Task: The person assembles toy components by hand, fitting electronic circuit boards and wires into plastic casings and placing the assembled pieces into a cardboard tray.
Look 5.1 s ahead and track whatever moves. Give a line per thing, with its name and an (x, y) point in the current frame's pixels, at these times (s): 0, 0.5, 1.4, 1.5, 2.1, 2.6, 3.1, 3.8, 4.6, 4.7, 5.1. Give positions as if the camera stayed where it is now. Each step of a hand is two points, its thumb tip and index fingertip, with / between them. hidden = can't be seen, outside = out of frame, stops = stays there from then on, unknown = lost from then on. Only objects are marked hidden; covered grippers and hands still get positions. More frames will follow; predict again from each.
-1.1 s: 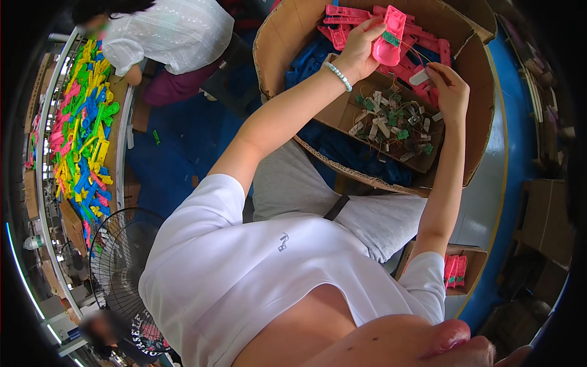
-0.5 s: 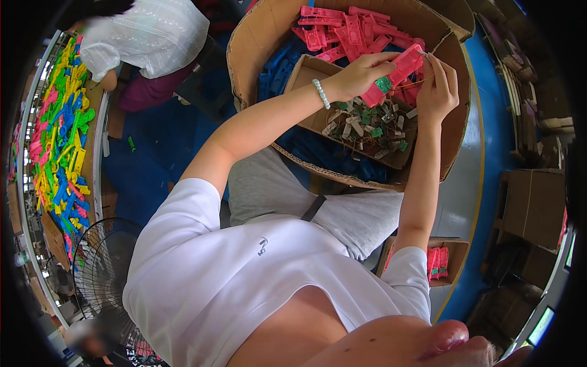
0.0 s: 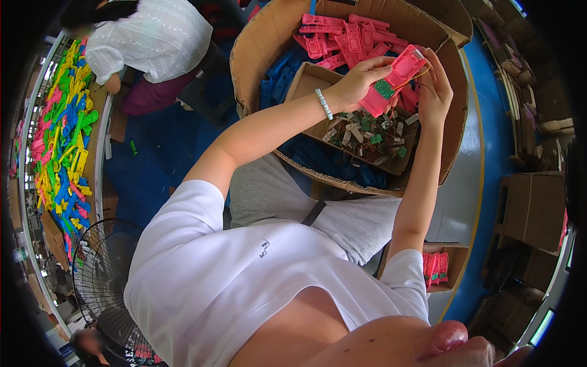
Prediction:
pink plastic casing: (393, 80) (400, 82) (383, 74) (381, 70) (396, 87) (460, 184) (453, 261) (447, 268) (438, 249) stops
green circuit board with wires: (384, 89) (391, 90) (377, 82) (378, 77) (392, 92) (461, 191) (453, 271) (447, 276) hidden hidden hidden
left hand: (392, 70)/(404, 67) (398, 70)/(404, 71) (385, 64)/(388, 55) (383, 59)/(389, 53) (395, 67)/(403, 60) (461, 177)/(474, 161) (378, 77)/(383, 78) (394, 71)/(400, 65) (397, 94)/(399, 88) (396, 92)/(399, 86) (396, 78)/(403, 67)
right hand: (422, 67)/(427, 51) (418, 68)/(417, 61) (401, 69)/(400, 61) (401, 79)/(401, 68) (393, 116)/(399, 97) (450, 193)/(476, 189) (450, 274)/(456, 272) (449, 279)/(452, 277) (438, 94)/(441, 90) (423, 93)/(426, 91) (380, 108)/(379, 106)

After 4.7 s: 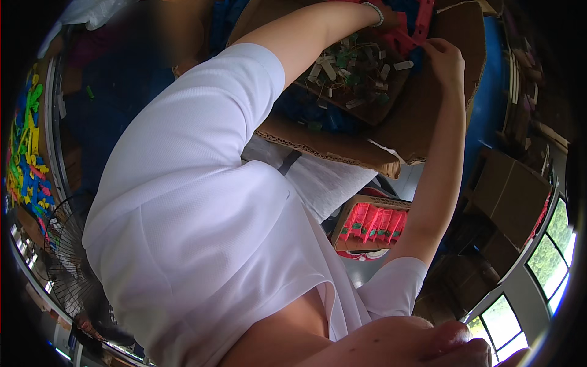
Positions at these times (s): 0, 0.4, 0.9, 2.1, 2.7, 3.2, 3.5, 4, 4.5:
pink plastic casing: hidden (402, 12) outside outside outside outside outside stops
left hand: (387, 28)/(393, 23) (392, 14)/(404, 4) outside outside outside outside outside outside outside
right hand: (425, 41)/(429, 40) (364, 43)/(363, 40) (322, 39)/(318, 29) outside outside outside outside stops

